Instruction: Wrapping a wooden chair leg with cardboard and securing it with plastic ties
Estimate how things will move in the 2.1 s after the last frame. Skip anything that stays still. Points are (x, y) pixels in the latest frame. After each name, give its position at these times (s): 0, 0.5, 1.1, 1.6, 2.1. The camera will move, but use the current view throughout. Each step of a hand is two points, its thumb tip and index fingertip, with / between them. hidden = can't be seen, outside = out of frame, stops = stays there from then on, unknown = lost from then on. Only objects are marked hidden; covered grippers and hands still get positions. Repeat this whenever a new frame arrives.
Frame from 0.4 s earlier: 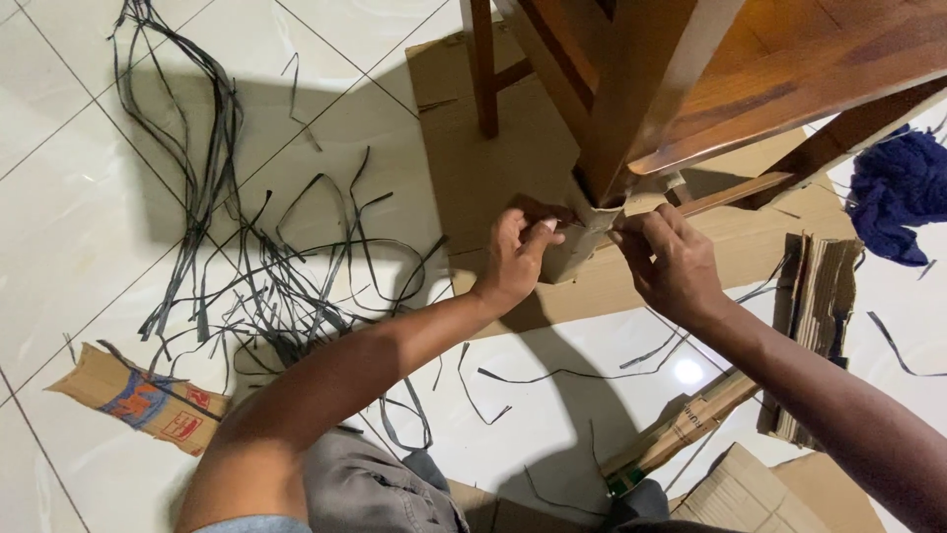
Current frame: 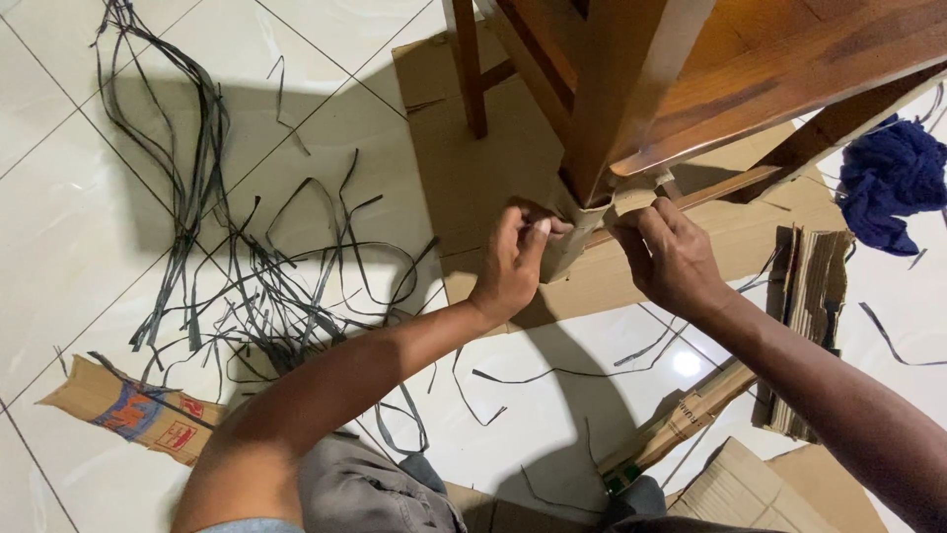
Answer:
right hand: (620, 226)/(624, 228) (615, 225)/(619, 226) (600, 261)/(604, 269) (600, 258)/(599, 247) (595, 241)/(594, 229)

